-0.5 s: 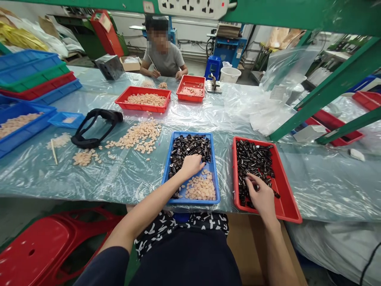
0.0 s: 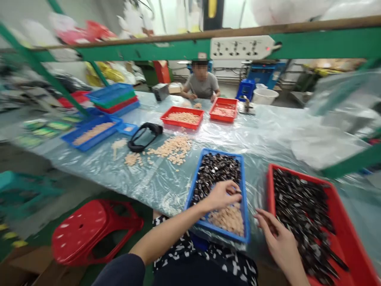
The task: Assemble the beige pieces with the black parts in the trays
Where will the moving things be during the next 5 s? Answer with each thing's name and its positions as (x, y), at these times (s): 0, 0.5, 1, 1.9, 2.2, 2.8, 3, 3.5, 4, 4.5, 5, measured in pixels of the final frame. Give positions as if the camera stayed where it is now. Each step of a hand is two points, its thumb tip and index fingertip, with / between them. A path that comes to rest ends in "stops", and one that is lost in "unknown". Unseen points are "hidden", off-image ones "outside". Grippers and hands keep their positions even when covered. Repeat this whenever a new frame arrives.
small glossy black part: (237, 192) (224, 212) (226, 209) (237, 213) (237, 215) (237, 217) (233, 211) (230, 211) (238, 208) hidden hidden
left hand: (240, 197)/(240, 192) (219, 215)/(228, 208) (222, 213)/(229, 211) (234, 207)/(235, 211) (236, 208)/(236, 214) (236, 212)/(237, 217) (232, 211)/(236, 209) (227, 212)/(232, 211) (224, 200)/(229, 204) (221, 189)/(222, 188) (227, 186)/(230, 185)
right hand: (256, 218)/(254, 213) (232, 216)/(226, 210) (237, 215)/(225, 208) (237, 220)/(233, 226) (241, 220)/(234, 227) (239, 222)/(233, 226) (235, 215)/(230, 212) (236, 215)/(230, 211) (243, 211)/(237, 209) (289, 221)/(288, 210) (259, 214)/(253, 209)

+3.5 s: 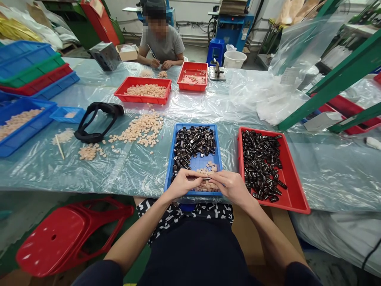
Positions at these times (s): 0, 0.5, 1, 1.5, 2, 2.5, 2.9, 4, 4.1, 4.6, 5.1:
small glossy black part: (207, 178) (213, 173) hidden hidden hidden hidden hidden hidden hidden hidden hidden
small glossy black part: hidden hidden hidden (205, 155) (206, 178) (202, 183) (202, 183) hidden hidden hidden hidden
small glossy black part: hidden hidden hidden hidden hidden hidden hidden hidden (195, 151) (201, 174) (201, 178)
left hand: (204, 180)/(208, 177) (200, 170)/(205, 172) (198, 161)/(199, 160) (203, 157)/(205, 155) (203, 181)/(208, 175) (199, 186)/(206, 181) (200, 185)/(204, 183) (194, 154)/(195, 155) (194, 154)/(194, 156) (199, 175)/(202, 174) (200, 180)/(201, 178)
right hand: (211, 180)/(206, 178) (218, 175)/(213, 174) (253, 172)/(253, 164) (231, 173)/(226, 171) (208, 181)/(202, 178) (208, 182)/(202, 181) (208, 182)/(201, 181) (234, 173)/(231, 167) (231, 175)/(226, 170) (206, 176)/(199, 174) (207, 179)/(200, 177)

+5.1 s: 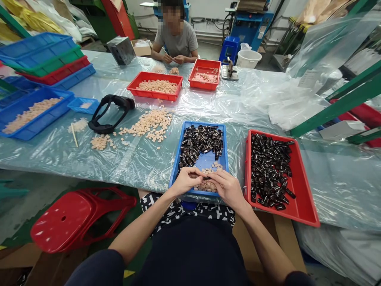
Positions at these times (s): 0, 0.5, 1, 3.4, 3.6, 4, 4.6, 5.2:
small glossy black part: (206, 177) (224, 171) hidden hidden hidden hidden hidden hidden
small glossy black part: hidden hidden hidden (222, 179) (222, 182) (271, 178) hidden hidden
small glossy black part: hidden hidden hidden hidden hidden hidden (218, 154) (211, 185)
left hand: (205, 179)/(206, 178) (207, 173)/(209, 175) (200, 160)/(204, 159) (218, 178)/(221, 176) (223, 184)/(226, 183) (208, 168)/(209, 168) (216, 157)/(215, 156) (209, 188)/(215, 180)
right hand: (212, 179)/(205, 176) (228, 173)/(222, 171) (265, 173)/(266, 166) (222, 187)/(215, 176) (225, 188)/(223, 187) (270, 181)/(272, 174) (244, 179)/(240, 176) (217, 188)/(210, 181)

